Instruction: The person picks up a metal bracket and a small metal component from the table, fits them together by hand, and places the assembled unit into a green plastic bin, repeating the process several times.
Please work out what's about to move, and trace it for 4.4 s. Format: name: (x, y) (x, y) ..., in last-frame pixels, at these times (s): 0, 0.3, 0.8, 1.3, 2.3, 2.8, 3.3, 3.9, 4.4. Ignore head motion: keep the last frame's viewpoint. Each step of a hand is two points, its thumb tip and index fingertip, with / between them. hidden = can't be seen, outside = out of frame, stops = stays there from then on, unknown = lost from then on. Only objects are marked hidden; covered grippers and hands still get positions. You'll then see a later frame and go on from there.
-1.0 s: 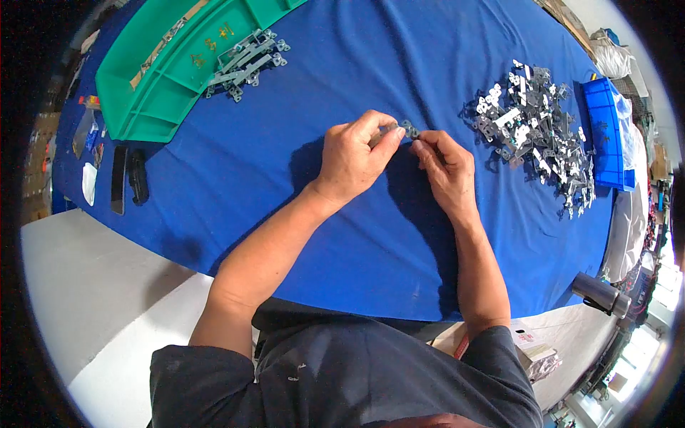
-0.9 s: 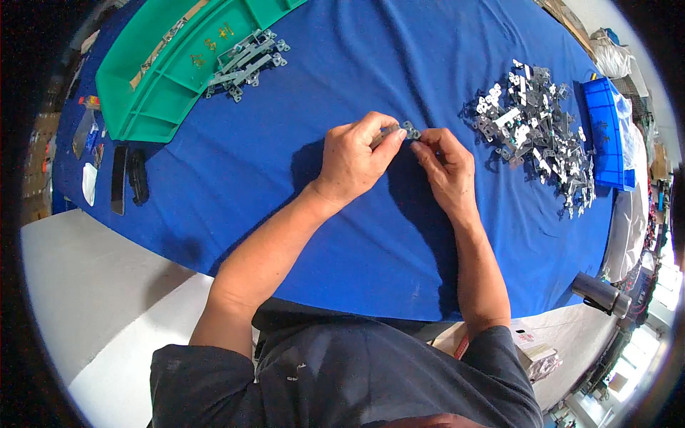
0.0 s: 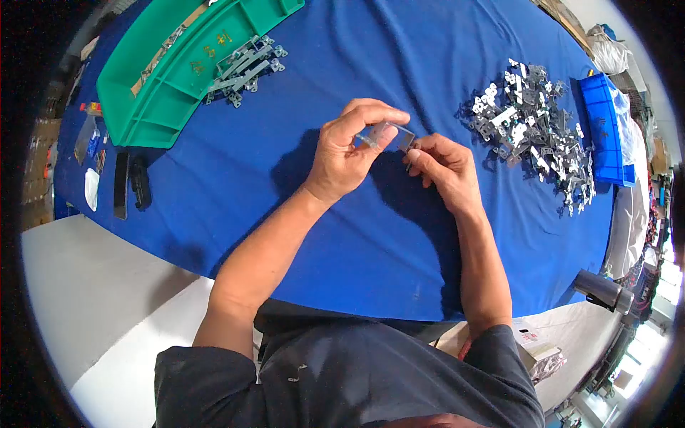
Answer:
gray metal bracket: (389, 134) (390, 150) (396, 131) (392, 135) (402, 138) (400, 139) (404, 149) (401, 140) (404, 148)
left hand: (397, 131)/(399, 114) (397, 141)/(405, 130) (386, 133)/(395, 118) (392, 137)/(402, 117) (401, 143)/(401, 123) (399, 146)/(401, 125) (405, 154)/(409, 136) (400, 146)/(402, 126) (403, 153)/(407, 135)
right hand: (413, 151)/(408, 155) (434, 133)/(423, 131) (415, 146)/(411, 145) (414, 146)/(412, 146) (416, 144)/(411, 143) (417, 142)/(412, 140) (423, 142)/(413, 137) (415, 146)/(410, 145) (423, 139)/(413, 134)

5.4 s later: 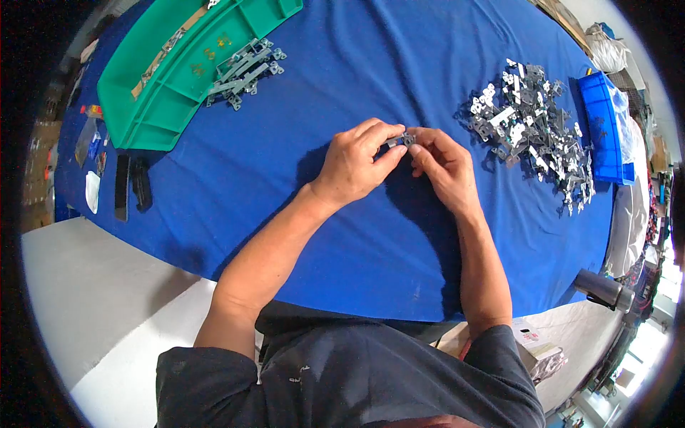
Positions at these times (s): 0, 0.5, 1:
left hand: (401, 146)/(401, 129) (396, 135)/(392, 119) (404, 149)/(403, 130)

